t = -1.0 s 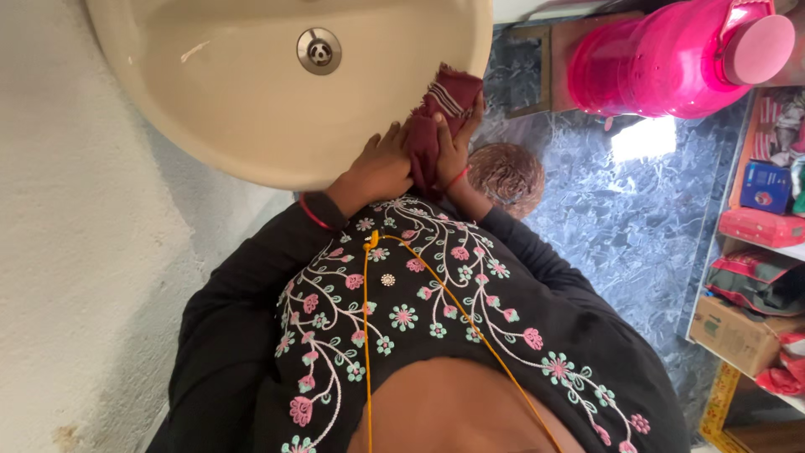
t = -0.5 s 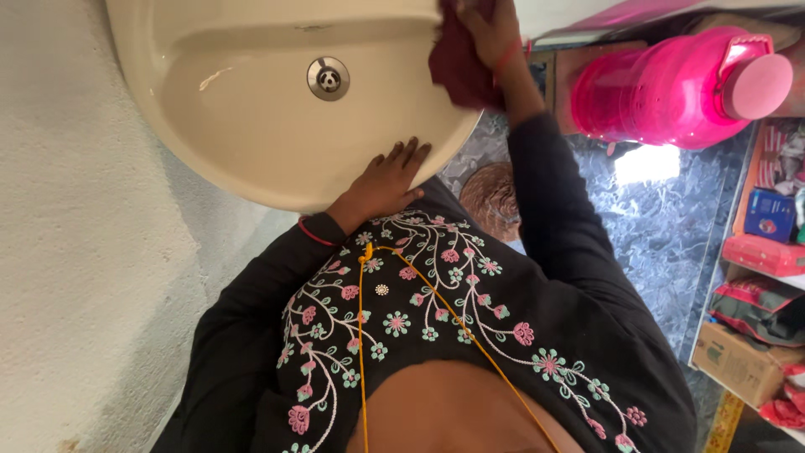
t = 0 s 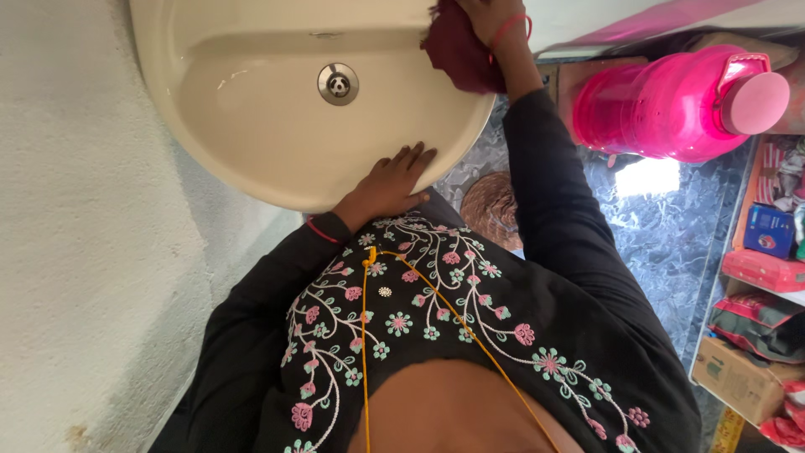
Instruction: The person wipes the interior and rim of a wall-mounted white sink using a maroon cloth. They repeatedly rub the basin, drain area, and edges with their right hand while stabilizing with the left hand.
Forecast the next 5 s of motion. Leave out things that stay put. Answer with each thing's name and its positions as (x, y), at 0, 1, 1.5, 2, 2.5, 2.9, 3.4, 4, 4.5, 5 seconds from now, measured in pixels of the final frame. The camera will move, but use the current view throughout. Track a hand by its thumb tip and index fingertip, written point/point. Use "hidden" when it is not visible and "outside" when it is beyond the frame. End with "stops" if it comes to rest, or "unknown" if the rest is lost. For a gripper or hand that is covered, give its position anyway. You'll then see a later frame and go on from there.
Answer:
maroon cloth: (458, 48) (398, 126) (322, 139) (265, 134) (262, 173) (337, 138) (303, 149) (351, 111) (322, 132) (329, 131)
left hand: (426, 198)/(431, 150) (396, 207)/(401, 201) (288, 149)/(311, 129) (205, 101)/(188, 92) (303, 143)/(271, 113) (239, 136)/(225, 115) (234, 143)/(211, 123) (238, 149)/(225, 135) stops
right hand: outside (444, 126)/(448, 129) (348, 181)/(346, 187) (353, 206)/(343, 187) (296, 193)/(293, 143) (367, 178)/(347, 150) (331, 194)/(290, 174) (356, 146)/(345, 116) (302, 155)/(274, 104) (315, 158)/(274, 105)

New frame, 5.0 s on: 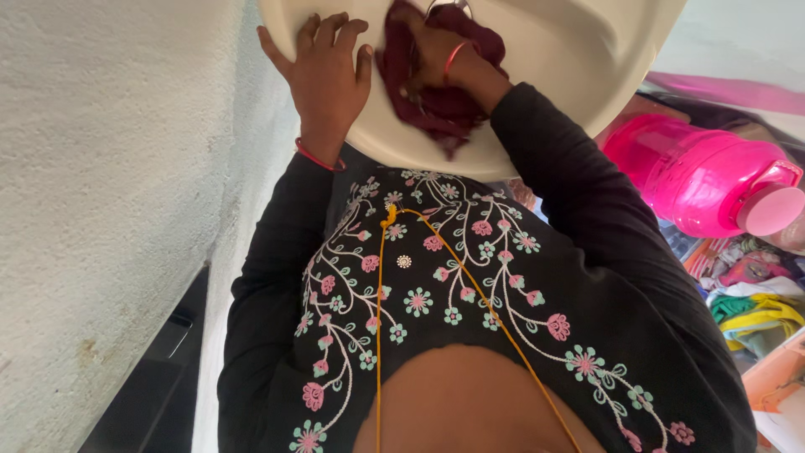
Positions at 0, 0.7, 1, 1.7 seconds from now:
maroon cloth: (440, 76) (397, 21) (416, 36) (452, 102)
left hand: (364, 45)/(360, 26) (370, 35)/outside (352, 34)/outside (342, 36)/(316, 4)
right hand: (411, 97)/(397, 20) (352, 95)/(324, 50) (384, 43)/(385, 2) (421, 101)/(395, 28)

